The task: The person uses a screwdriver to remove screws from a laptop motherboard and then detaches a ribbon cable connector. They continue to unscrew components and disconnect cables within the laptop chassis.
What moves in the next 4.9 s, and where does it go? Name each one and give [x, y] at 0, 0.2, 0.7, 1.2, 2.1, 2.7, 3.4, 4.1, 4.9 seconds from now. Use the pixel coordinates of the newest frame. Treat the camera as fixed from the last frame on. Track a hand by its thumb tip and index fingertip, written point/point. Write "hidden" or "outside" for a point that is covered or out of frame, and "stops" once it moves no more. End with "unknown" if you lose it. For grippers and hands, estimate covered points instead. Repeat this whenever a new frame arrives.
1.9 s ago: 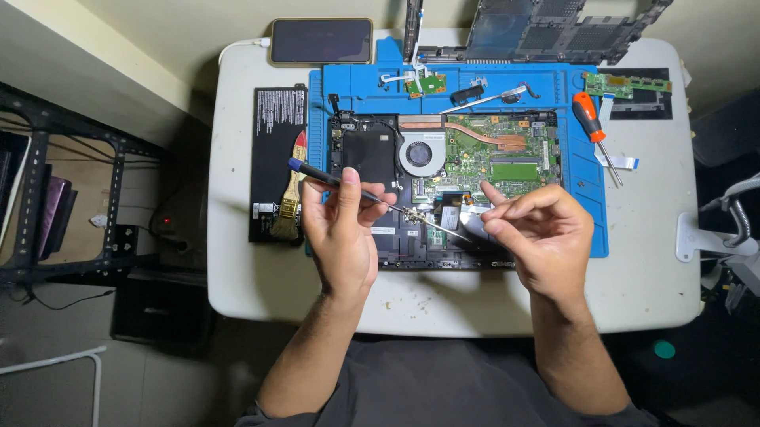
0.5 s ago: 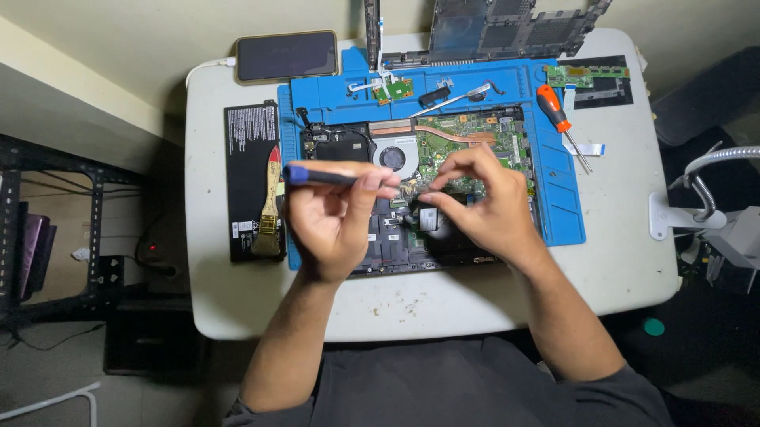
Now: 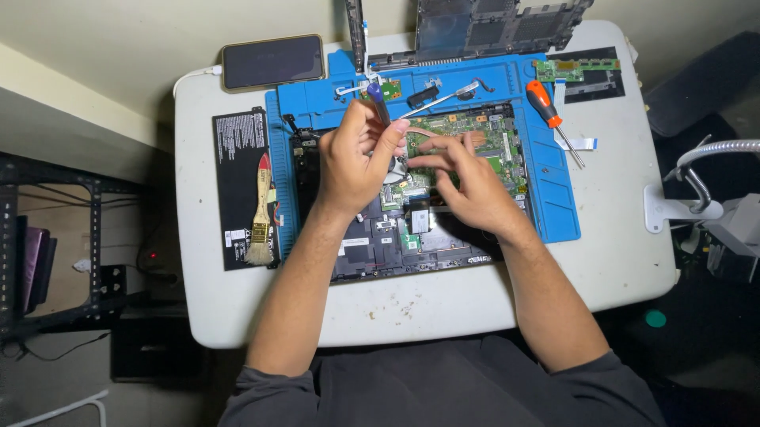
black precision screwdriver with blue cap: [384, 115] [387, 116] [397, 120] [427, 138] [432, 133] [430, 133] [431, 140] [421, 139] [342, 169]
left hand: [401, 123]/[387, 128] [405, 124]/[392, 127] [412, 129]/[397, 130] [433, 148]/[428, 145] [421, 147]/[425, 154] [421, 147]/[427, 144] [422, 145]/[424, 152] [415, 148]/[410, 168] [360, 166]/[366, 154]
right hand: [441, 177]/[419, 149] [437, 181]/[415, 152] [436, 182]/[415, 154] [447, 141]/[445, 91] [425, 140]/[419, 117] [410, 143]/[431, 121] [411, 151]/[413, 133] [418, 142]/[419, 124] [414, 190]/[438, 138]

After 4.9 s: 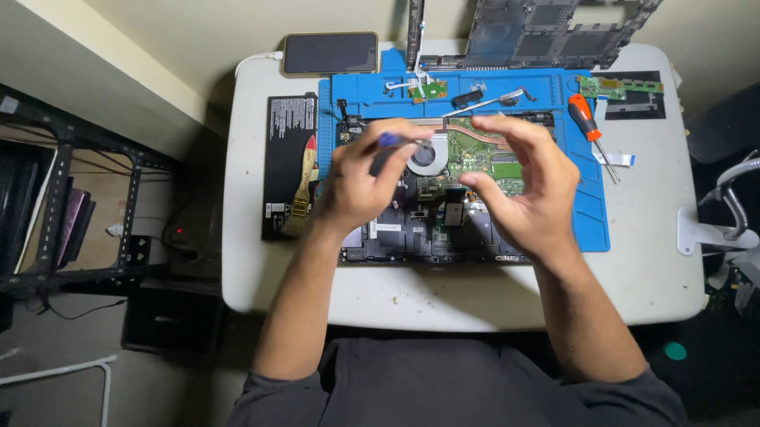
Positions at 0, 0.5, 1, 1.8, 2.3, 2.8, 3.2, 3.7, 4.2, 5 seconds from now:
black precision screwdriver with blue cap: [401, 141] [310, 238] [317, 223] [328, 221] stops
wide white ribbon cable with blue tab: [452, 213] [452, 213] [452, 213] [454, 222] [458, 232] [459, 255] [457, 253] stops
left hand: [413, 146]/[421, 134] [316, 216]/[320, 225] [329, 225]/[329, 214] [448, 214]/[436, 204] [454, 247]/[453, 237] [452, 273]/[457, 278] [453, 266]/[466, 272] [460, 273]/[465, 276] stops
right hand: [460, 171]/[489, 125] [493, 221]/[500, 216] [485, 225]/[491, 215] [485, 204]/[479, 189] [516, 219]/[513, 208] [511, 226]/[512, 214] [507, 215]/[508, 206] [500, 216]/[504, 215] stops

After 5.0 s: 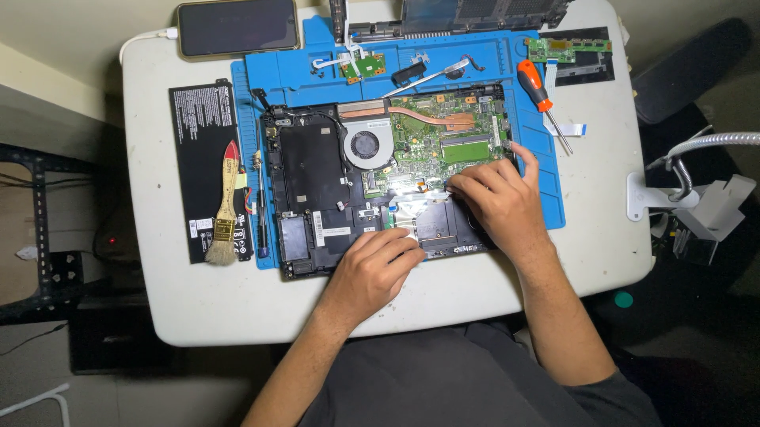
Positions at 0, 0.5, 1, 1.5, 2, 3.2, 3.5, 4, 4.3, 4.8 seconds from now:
wide white ribbon cable with blue tab: [408, 231] [409, 224] [410, 217] [411, 209] [411, 209] [411, 209] hidden hidden hidden [415, 206]
left hand: [417, 257]/[423, 256] [438, 175]/[442, 171] [442, 175]/[447, 165] [423, 170]/[419, 174] [415, 172]/[413, 181] [420, 179]/[417, 185] [430, 194]/[449, 178] [431, 194]/[448, 187] [435, 198]/[448, 187] [421, 196]/[428, 170]
right hand: [452, 181]/[453, 182] [454, 181]/[462, 175] [456, 182]/[466, 178] [454, 179]/[464, 180] [459, 176]/[466, 186] [450, 180]/[473, 172] [453, 182]/[478, 175] [454, 182]/[478, 177] [461, 178]/[486, 171] [434, 203]/[440, 173]

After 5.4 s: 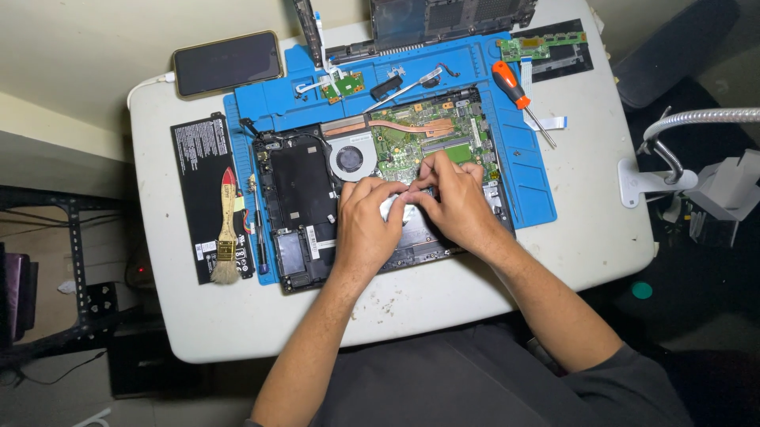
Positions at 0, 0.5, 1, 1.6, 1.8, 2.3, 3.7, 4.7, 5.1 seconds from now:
right hand: [406, 198]/[421, 179] [413, 183]/[415, 163] [406, 176]/[405, 161] [405, 205]/[417, 190] [406, 202]/[422, 190] [408, 201]/[414, 193] [407, 179]/[406, 174] stops

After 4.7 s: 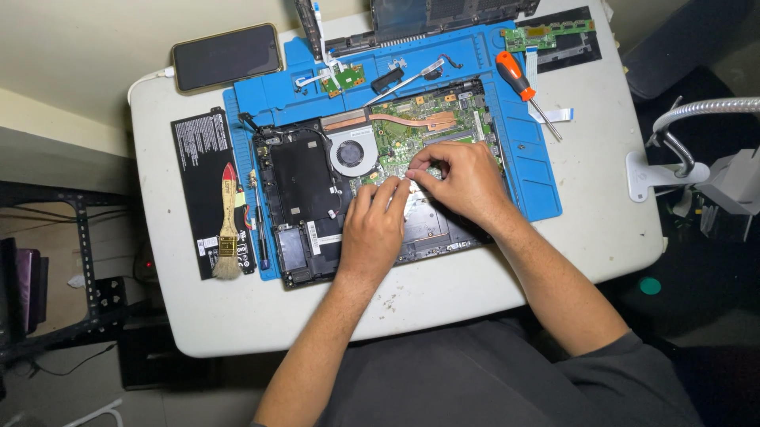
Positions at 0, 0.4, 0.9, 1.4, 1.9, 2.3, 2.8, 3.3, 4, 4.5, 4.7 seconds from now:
wide white ribbon cable with blue tab: hidden hidden [402, 213] [404, 216] [400, 215] [404, 216] [402, 217] [398, 226] [400, 242] stops
left hand: [400, 199]/[406, 184] [411, 188]/[406, 185] [403, 192]/[405, 186] [409, 188]/[406, 184] [408, 186]/[404, 182] [401, 192]/[409, 184] [398, 202]/[407, 186] [399, 226]/[397, 213] [397, 255]/[411, 253] stops
right hand: [415, 174]/[412, 167] [418, 174]/[414, 166] [423, 179]/[422, 172] [420, 205]/[423, 186] [418, 201]/[424, 189] [420, 201]/[425, 189] [416, 202]/[423, 190] [417, 219]/[412, 201] [401, 212]/[400, 189] [397, 210]/[404, 191] [386, 213]/[383, 190]

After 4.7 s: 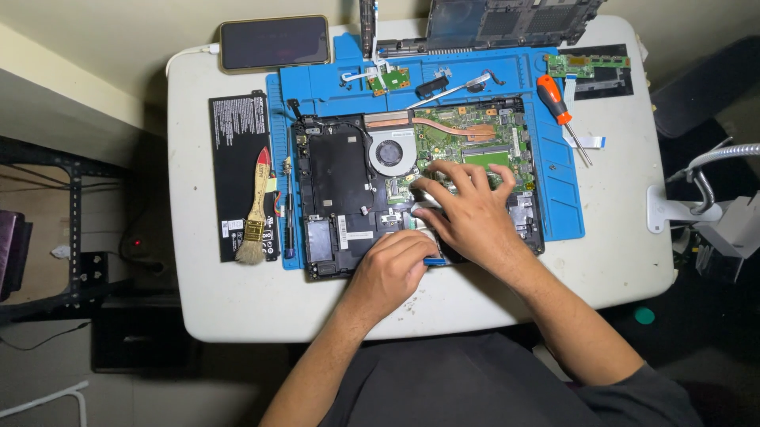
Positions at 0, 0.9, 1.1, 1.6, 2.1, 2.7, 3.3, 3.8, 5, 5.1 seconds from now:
wide white ribbon cable with blue tab: [429, 238] [423, 211] [422, 208] [428, 225] [424, 211] stops
left hand: [425, 252]/[438, 253] [416, 198]/[396, 190] [410, 194]/[396, 186] [425, 240]/[422, 232] [416, 205]/[418, 199] [412, 196]/[395, 187] [410, 194]/[396, 185] [408, 192]/[394, 183] [399, 172]/[399, 184] [405, 169]/[400, 183]
right hand: [420, 209]/[420, 185] [432, 200]/[432, 194] [436, 199]/[430, 195] [445, 198]/[441, 191] [460, 192]/[443, 183] [449, 196]/[440, 192] [447, 203]/[431, 196] [446, 203]/[430, 196] [422, 218]/[425, 192] [422, 219]/[425, 193]

